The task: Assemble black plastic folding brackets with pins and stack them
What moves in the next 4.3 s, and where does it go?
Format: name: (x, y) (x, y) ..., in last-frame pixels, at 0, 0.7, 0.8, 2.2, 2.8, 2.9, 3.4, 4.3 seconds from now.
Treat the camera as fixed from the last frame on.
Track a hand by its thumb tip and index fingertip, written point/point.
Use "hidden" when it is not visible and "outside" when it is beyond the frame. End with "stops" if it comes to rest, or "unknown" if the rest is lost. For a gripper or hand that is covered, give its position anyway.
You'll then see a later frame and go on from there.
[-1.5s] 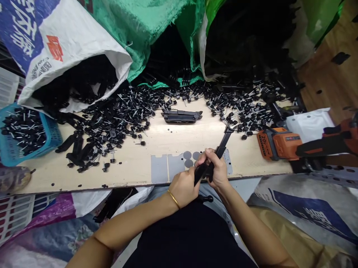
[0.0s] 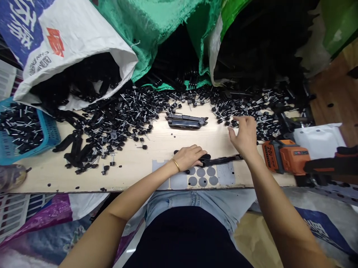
black plastic folding bracket: (206, 160) (208, 161) (208, 160) (199, 155) (199, 153) (199, 153) (199, 153) (212, 161)
black-headed metal pin: hidden hidden hidden (168, 148) (177, 147) (175, 147) hidden hidden
black-headed metal pin: hidden hidden hidden (220, 144) (213, 150) (212, 151) hidden hidden
left hand: (203, 164)/(205, 154) (204, 165)/(205, 155) (203, 163)/(205, 153) (168, 147)/(167, 145) (178, 148)/(177, 146) (179, 150)/(178, 148) (176, 152)/(177, 147) (205, 179)/(203, 176)
right hand: (229, 129)/(231, 120) (206, 166)/(206, 155) (207, 166)/(206, 154) (223, 140)/(225, 139) (210, 155)/(210, 153) (209, 155)/(208, 154) (211, 163)/(209, 151) (216, 151)/(209, 159)

